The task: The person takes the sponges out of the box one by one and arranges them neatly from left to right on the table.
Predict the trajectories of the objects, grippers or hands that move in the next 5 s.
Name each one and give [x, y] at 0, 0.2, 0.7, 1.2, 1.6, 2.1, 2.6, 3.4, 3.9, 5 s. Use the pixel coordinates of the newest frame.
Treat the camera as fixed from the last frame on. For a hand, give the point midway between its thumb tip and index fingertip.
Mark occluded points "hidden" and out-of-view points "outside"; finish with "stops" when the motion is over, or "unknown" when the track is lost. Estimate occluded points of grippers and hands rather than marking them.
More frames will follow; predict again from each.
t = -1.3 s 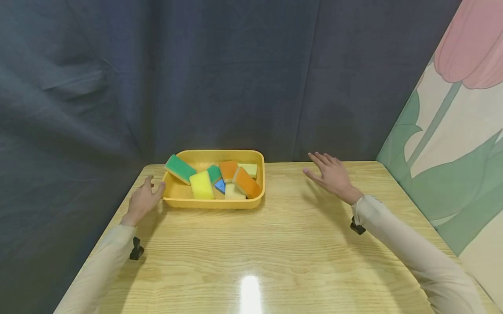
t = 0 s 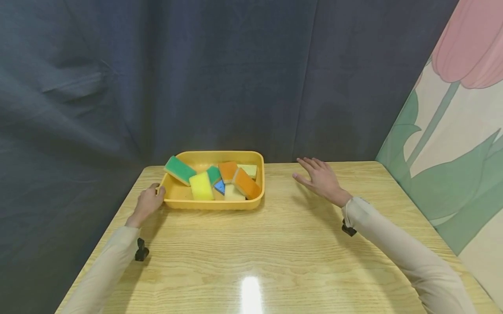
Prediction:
right hand: [302, 168] [301, 169] [298, 171] [294, 174] [289, 175] [282, 177] [274, 178] [259, 179] [254, 180] [251, 184]

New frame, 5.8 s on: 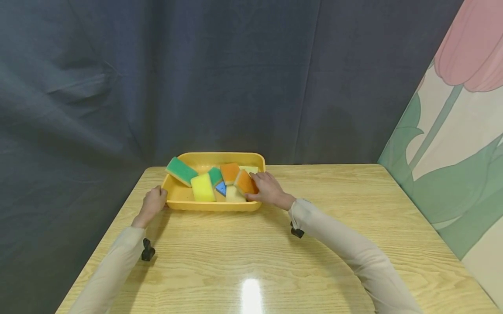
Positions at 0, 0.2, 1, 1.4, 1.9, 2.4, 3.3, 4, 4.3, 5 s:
orange sponge: [248, 185] [247, 184] [246, 183] [245, 183] [244, 179] stops
right hand: [253, 185] [253, 186] [252, 186] [252, 184] [250, 181] [249, 180] [249, 179] [251, 174] [254, 172] [255, 174]

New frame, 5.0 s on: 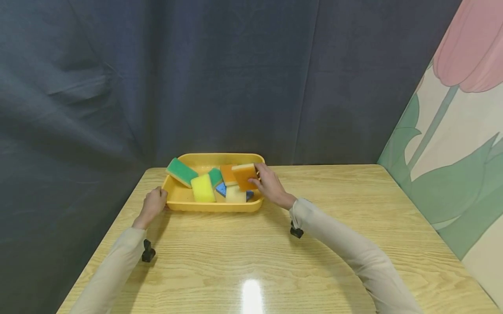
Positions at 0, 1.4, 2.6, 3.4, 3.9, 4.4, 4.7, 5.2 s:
orange sponge: [245, 177] [247, 168] [248, 168] [249, 167] [255, 160] [263, 158] [271, 156] [274, 160]
right hand: [255, 174] [258, 166] [263, 167] [266, 168] [271, 163] [279, 161] [284, 160] [287, 163]

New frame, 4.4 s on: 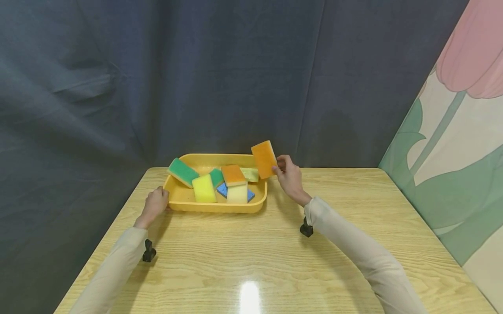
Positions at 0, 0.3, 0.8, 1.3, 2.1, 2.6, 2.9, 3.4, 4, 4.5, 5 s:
orange sponge: [265, 160] [272, 157] [276, 161] [277, 165] [276, 172] [276, 175] stops
right hand: [281, 163] [286, 162] [288, 165] [290, 168] [286, 174] [286, 180] [286, 181] [284, 181] [286, 184] stops

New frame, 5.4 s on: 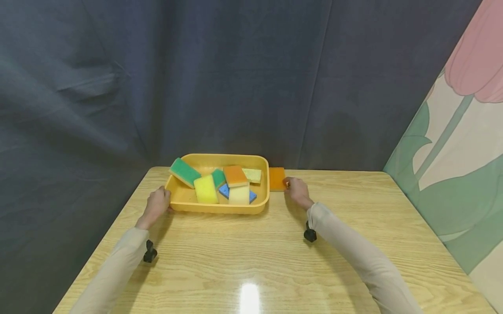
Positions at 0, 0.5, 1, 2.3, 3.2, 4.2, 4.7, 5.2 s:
right hand: [290, 187] [292, 187] [289, 184] [280, 177] [270, 178] [250, 178] [247, 181] [247, 183]

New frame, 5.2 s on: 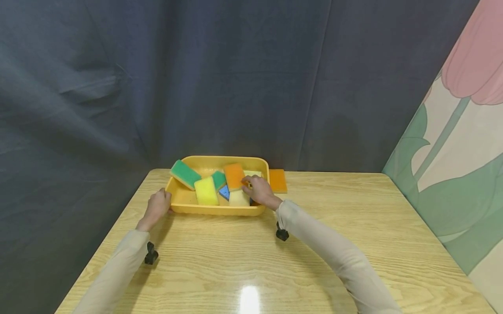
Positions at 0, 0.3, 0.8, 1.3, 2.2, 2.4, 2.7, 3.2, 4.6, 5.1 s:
orange sponge: [235, 176] [236, 175] [236, 174] [237, 175] [238, 174] [239, 175] [239, 174] [240, 174] [256, 168] [258, 169]
right hand: [247, 185] [247, 186] [248, 186] [248, 185] [248, 183] [249, 182] [250, 182] [252, 180] [268, 174] [271, 175]

